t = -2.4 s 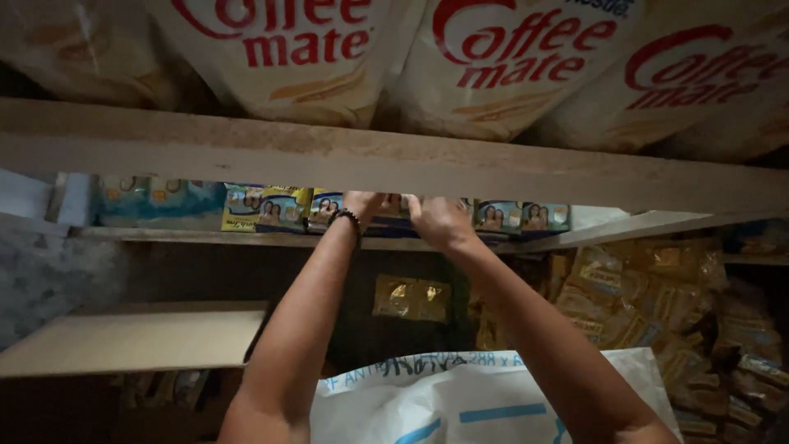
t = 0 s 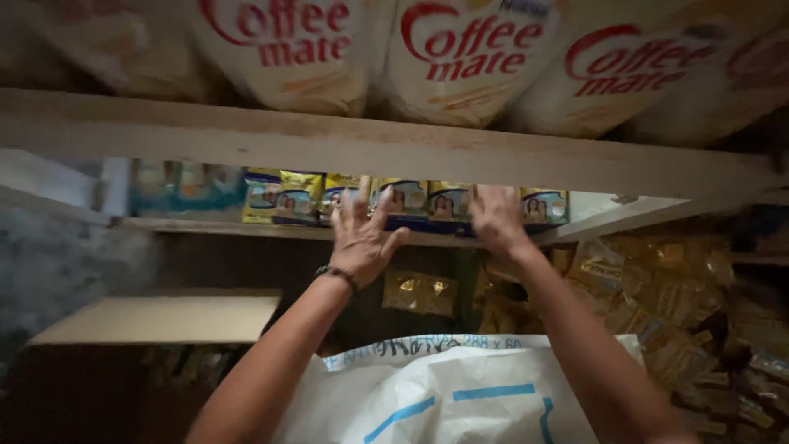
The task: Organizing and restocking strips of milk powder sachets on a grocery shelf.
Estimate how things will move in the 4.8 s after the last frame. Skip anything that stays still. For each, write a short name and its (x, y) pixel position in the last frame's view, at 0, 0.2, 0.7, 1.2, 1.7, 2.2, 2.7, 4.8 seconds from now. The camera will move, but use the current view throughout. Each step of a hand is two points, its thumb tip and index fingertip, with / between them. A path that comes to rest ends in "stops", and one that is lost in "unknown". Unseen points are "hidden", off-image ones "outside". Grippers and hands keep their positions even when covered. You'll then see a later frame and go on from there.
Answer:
long yellow and blue Birch Tree sachet strip: hidden hidden hidden outside outside outside outside (260, 428)
left hand: (406, 234)/(387, 196) (371, 341)/(359, 305) outside outside outside outside outside outside
right hand: (466, 220)/(475, 209) (442, 324)/(443, 301) outside/(484, 429) outside outside outside/(491, 436) outside/(494, 441) unknown

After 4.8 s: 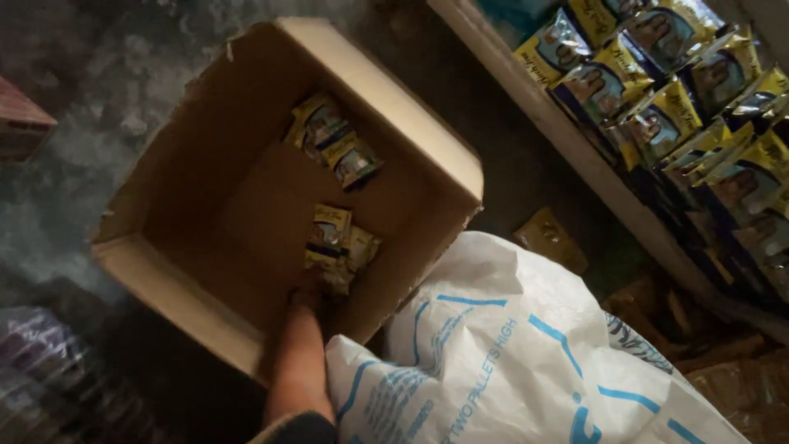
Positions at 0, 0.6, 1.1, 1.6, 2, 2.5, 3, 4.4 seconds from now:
long yellow and blue Birch Tree sachet strip: (337, 250) (320, 243) (270, 195) (561, 380) hidden hidden hidden hidden
left hand: (332, 275)/(329, 261) (313, 244)/(315, 265) (254, 204)/(233, 189) (507, 362)/(510, 261) unknown

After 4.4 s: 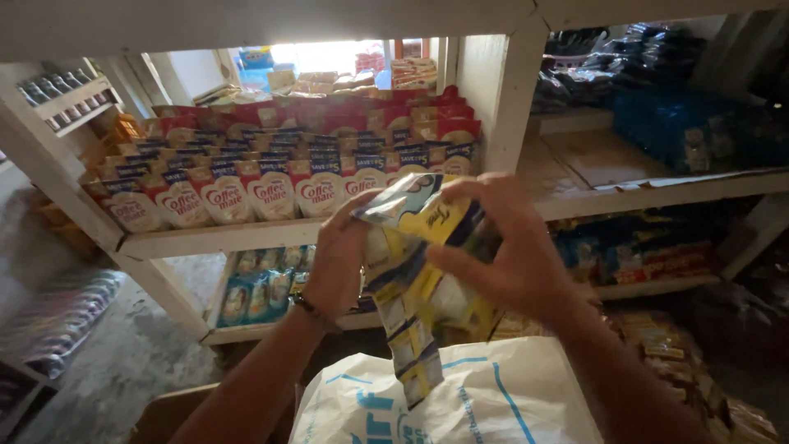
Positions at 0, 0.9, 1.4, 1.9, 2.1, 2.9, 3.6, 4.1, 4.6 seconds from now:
long yellow and blue Birch Tree sachet strip: (413, 265) (392, 280) (400, 295) (380, 301) (384, 304) (366, 297) (362, 298) (354, 295) (367, 281)
left hand: (372, 219)/(385, 194) (368, 204)/(388, 163) (319, 244)/(353, 195) (345, 252)/(334, 236) (344, 251)/(343, 244) (305, 228)/(335, 234) (364, 277)/(340, 260) (320, 259)/(333, 256) (369, 315)/(364, 298)
right hand: (434, 257)/(446, 196) (450, 243)/(422, 221) (415, 261)/(407, 224) (393, 251)/(391, 239) (407, 230)/(382, 226) (373, 246)/(385, 271) (375, 251)/(364, 238) (368, 264)/(363, 241) (376, 244)/(372, 234)

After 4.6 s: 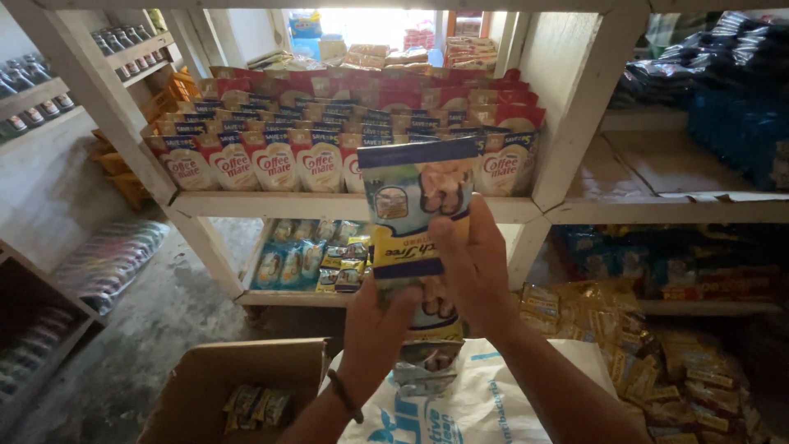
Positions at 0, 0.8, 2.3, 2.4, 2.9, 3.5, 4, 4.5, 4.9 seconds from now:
long yellow and blue Birch Tree sachet strip: (420, 263) (408, 264) (387, 255) (387, 257) (383, 262) (411, 255) (418, 224) (428, 218) (414, 222)
left hand: (416, 296)/(411, 279) (397, 313)/(390, 268) (370, 260)/(385, 272) (367, 260)/(380, 267) (359, 250)/(379, 259) (399, 254)/(396, 280) (406, 282)/(406, 279) (427, 321)/(417, 289) (425, 349)/(409, 303)
right hand: (438, 226)/(435, 216) (426, 223)/(427, 217) (419, 271)/(411, 292) (416, 282)/(406, 282) (407, 319)/(397, 297) (430, 251)/(426, 280) (443, 201)/(435, 230) (457, 182)/(464, 153) (435, 180)/(434, 178)

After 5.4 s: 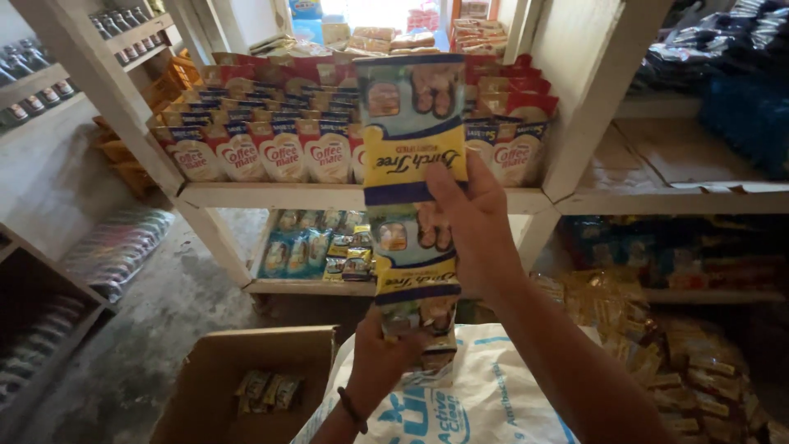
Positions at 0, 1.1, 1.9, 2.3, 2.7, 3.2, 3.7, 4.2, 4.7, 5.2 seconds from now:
long yellow and blue Birch Tree sachet strip: (414, 207) (370, 236) (385, 257) (400, 280) (397, 274) (390, 272) (383, 274) (381, 275) (392, 299) (416, 282)
left hand: (427, 341)/(413, 311) (393, 293)/(369, 262) (394, 261)/(375, 234) (404, 260)/(387, 234) (403, 253)/(383, 228) (390, 246)/(373, 224) (381, 247)/(363, 223) (373, 253)/(362, 231) (389, 299)/(380, 272) (426, 336)/(420, 302)
right hand: (437, 171)/(435, 170) (396, 217)/(388, 183) (397, 322)/(397, 305) (403, 351)/(397, 315) (398, 355)/(396, 316) (398, 385)/(393, 345) (394, 405)/(387, 371) (412, 409)/(406, 399) (449, 247)/(412, 274) (423, 200)/(423, 170)

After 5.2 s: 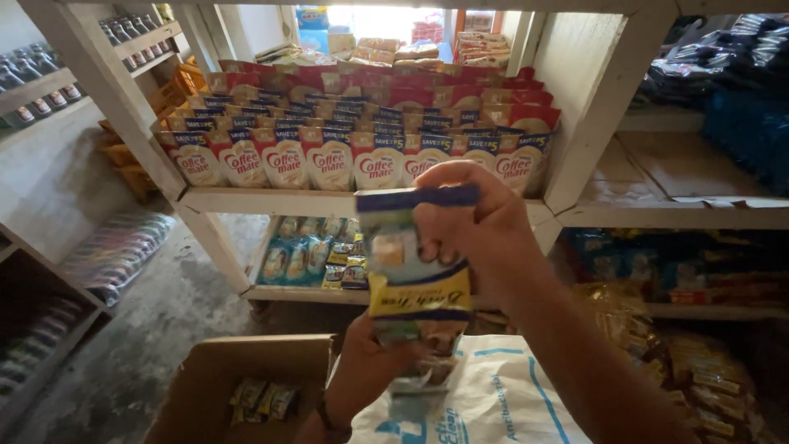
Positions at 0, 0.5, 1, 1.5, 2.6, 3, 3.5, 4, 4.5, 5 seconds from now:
long yellow and blue Birch Tree sachet strip: (417, 296) (405, 303) (408, 307) (418, 298) (385, 274) (372, 258) (357, 281) (370, 313) (414, 336) (421, 318)
left hand: (426, 351)/(420, 317) (389, 279)/(386, 246) (370, 261)/(385, 256) (398, 298)/(382, 288) (321, 224)/(335, 157) (330, 211)/(328, 151) (323, 256)/(326, 186) (315, 284)/(333, 217) (362, 268)/(392, 242) (386, 273)/(405, 256)
right hand: (425, 215)/(426, 186) (416, 229)/(417, 195) (423, 235)/(410, 228) (440, 223)/(429, 218) (465, 316)/(445, 320) (447, 371)/(431, 430) (415, 395)/(406, 371) (468, 306)/(458, 295) (478, 281)/(470, 263) (473, 242)/(462, 245)

